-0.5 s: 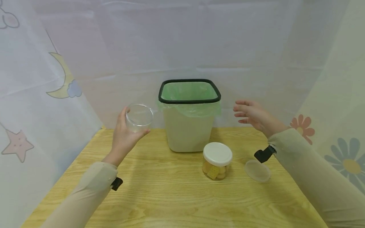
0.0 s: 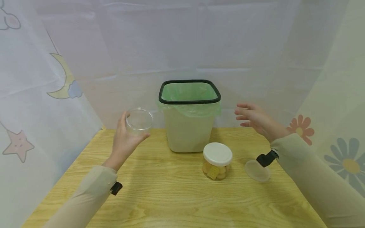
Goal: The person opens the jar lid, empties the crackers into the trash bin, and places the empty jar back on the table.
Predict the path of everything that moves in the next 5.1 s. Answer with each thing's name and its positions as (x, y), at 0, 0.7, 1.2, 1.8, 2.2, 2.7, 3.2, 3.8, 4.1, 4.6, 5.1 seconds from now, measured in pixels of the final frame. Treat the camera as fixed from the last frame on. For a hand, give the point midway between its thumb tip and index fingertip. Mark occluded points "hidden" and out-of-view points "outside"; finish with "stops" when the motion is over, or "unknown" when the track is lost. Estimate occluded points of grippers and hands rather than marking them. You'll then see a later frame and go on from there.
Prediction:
empty clear plastic jar: (140, 124) (140, 129) (141, 134) (140, 137) (141, 139) (144, 144) (146, 149) (148, 154) (150, 156) (151, 160) (151, 162)
left hand: (141, 123) (142, 129) (142, 133) (143, 136) (144, 138) (146, 144) (148, 148) (151, 153) (152, 155) (154, 158) (154, 161)
right hand: (240, 106) (244, 110) (245, 112) (246, 116) (247, 118) (247, 122) (247, 125) (248, 128) (250, 129) (252, 132) (252, 137)

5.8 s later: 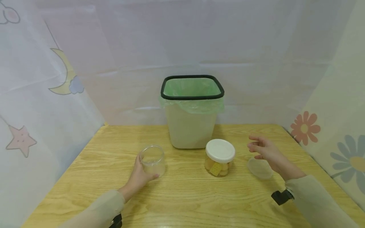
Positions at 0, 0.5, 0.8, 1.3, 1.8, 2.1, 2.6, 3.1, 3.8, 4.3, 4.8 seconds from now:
left hand: (152, 165) (148, 173) (155, 178) (165, 181) (179, 171) (185, 167) (192, 162) (200, 159) (207, 157) unknown
right hand: (253, 141) (252, 143) (251, 144) (250, 144) (248, 143) (246, 144) (245, 145) (244, 147) (238, 150) (236, 152) (233, 153)

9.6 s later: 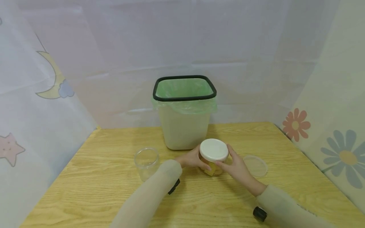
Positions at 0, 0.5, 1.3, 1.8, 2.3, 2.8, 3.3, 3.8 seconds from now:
white jar lid: (214, 149) (213, 149) (213, 149) (214, 145) (218, 144) (220, 142) (225, 140) (233, 135)
right hand: (226, 154) (223, 152) (221, 150) (222, 146) (226, 144) (228, 143) (235, 141) (241, 136)

